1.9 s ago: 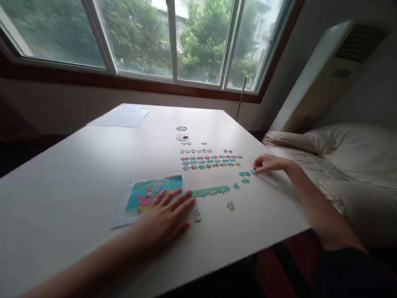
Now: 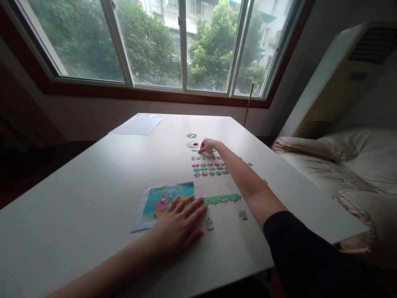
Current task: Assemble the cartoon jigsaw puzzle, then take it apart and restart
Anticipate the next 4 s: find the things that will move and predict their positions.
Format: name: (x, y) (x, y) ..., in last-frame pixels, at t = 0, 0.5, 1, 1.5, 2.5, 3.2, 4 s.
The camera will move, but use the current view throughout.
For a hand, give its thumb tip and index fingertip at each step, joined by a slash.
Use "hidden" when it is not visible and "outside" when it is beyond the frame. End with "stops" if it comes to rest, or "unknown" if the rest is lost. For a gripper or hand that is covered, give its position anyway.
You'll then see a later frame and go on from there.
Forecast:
teal edge puzzle piece: (200, 151) (221, 166) (237, 181) (239, 183) (245, 194) (242, 194) (242, 196)
right hand: (199, 154)/(202, 151) (224, 168)/(222, 167) (236, 183)/(237, 180) (243, 186)/(236, 183) (249, 198)/(246, 192) (248, 200)/(243, 193) (254, 200)/(249, 192)

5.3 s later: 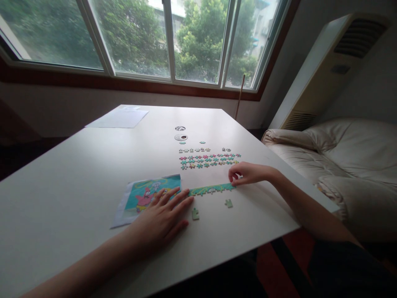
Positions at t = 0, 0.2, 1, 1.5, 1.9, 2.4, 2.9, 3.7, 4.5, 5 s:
joined strip of green puzzle pieces: (209, 190) (209, 189) (207, 178) stops
teal edge puzzle piece: (228, 186) (228, 186) (222, 176) stops
teal corner puzzle piece: (233, 185) (232, 186) (227, 176) stops
teal edge puzzle piece: (202, 142) (202, 142) (202, 142) (202, 142) (202, 142) (202, 142) (203, 143) (242, 175) (253, 178) (253, 178)
left hand: (186, 221)/(195, 200) (186, 221)/(194, 200) (187, 201)/(190, 186) (186, 201)/(189, 186) (182, 204)/(187, 187) (181, 214)/(190, 199) (181, 222)/(193, 209) stops
right hand: (235, 185)/(234, 184) (236, 188)/(234, 182) (229, 178)/(226, 175) (236, 167)/(233, 165) (246, 165)/(245, 165) (211, 151)/(209, 151) (202, 146)/(204, 144) (245, 179)/(243, 178) (254, 168)/(253, 169) (212, 149)/(211, 150)

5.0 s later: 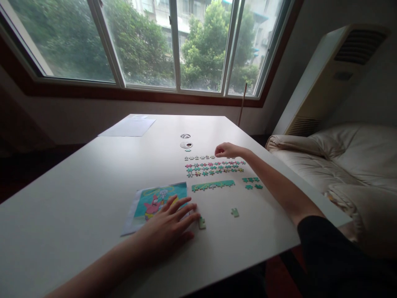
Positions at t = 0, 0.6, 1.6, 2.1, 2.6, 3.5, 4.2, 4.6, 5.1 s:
teal edge puzzle piece: (259, 187) (259, 187) (259, 187) (259, 187) (260, 187) (261, 188) (237, 194) (236, 205) (236, 205)
teal edge puzzle piece: (188, 151) (189, 150) (252, 196) stops
left hand: (188, 232)/(201, 219) (190, 233)/(201, 218) (191, 231)/(202, 219) (191, 231)/(203, 222) (195, 231)/(206, 219) (241, 251)/(247, 224) (243, 252)/(247, 229) stops
right hand: (218, 157)/(217, 157) (189, 153)/(190, 151) (255, 196)/(255, 196) (243, 213)/(238, 207) (256, 187)/(255, 186) (265, 192)/(266, 188) (239, 193)/(232, 193) (239, 204)/(234, 200) (237, 202)/(234, 200)

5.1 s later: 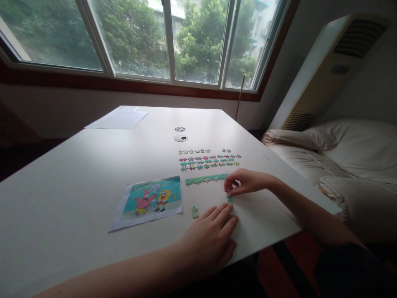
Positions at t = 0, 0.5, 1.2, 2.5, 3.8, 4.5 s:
teal edge puzzle piece: (244, 180) (244, 180) (244, 180) (239, 178) (231, 193) (231, 193)
right hand: (231, 196)/(228, 194) (234, 187)/(232, 185) (255, 176)/(252, 171) (243, 182)/(240, 180) (236, 185)/(236, 183) (252, 192)/(249, 189)

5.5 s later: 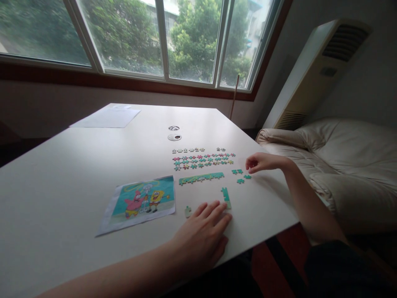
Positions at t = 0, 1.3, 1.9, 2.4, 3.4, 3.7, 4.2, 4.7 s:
teal edge puzzle piece: (240, 180) (232, 177) (225, 184) (225, 185) (225, 182) stops
left hand: (226, 241)/(233, 220) (226, 240)/(233, 221) (227, 240)/(234, 221) (226, 240)/(233, 221) (237, 238)/(238, 217) stops
right hand: (250, 174)/(249, 172) (233, 179)/(229, 178) (226, 186)/(222, 184) (229, 185)/(230, 181) (226, 184)/(225, 179) stops

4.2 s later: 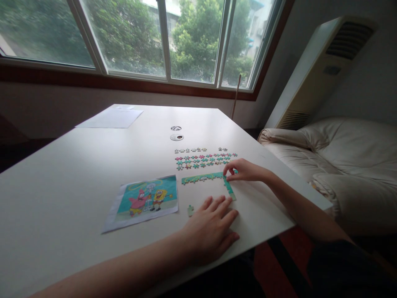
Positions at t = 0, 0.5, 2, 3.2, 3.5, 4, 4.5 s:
teal edge puzzle piece: hidden hidden (240, 167) (208, 203) stops
pale green corner puzzle piece: (190, 211) (190, 211) (202, 204) (206, 208) (206, 207) (206, 207) (207, 210)
left hand: (238, 236)/(239, 216) (239, 237)/(239, 217) (200, 237)/(206, 212) (201, 242)/(210, 214) (200, 240)/(210, 214) (199, 240)/(209, 215) (199, 241)/(210, 220)
right hand: (228, 181)/(225, 177) (228, 180)/(226, 179) (240, 170)/(240, 168) (209, 201)/(209, 201) (220, 183)/(220, 183) (252, 180)/(250, 176) (250, 182)/(247, 180)

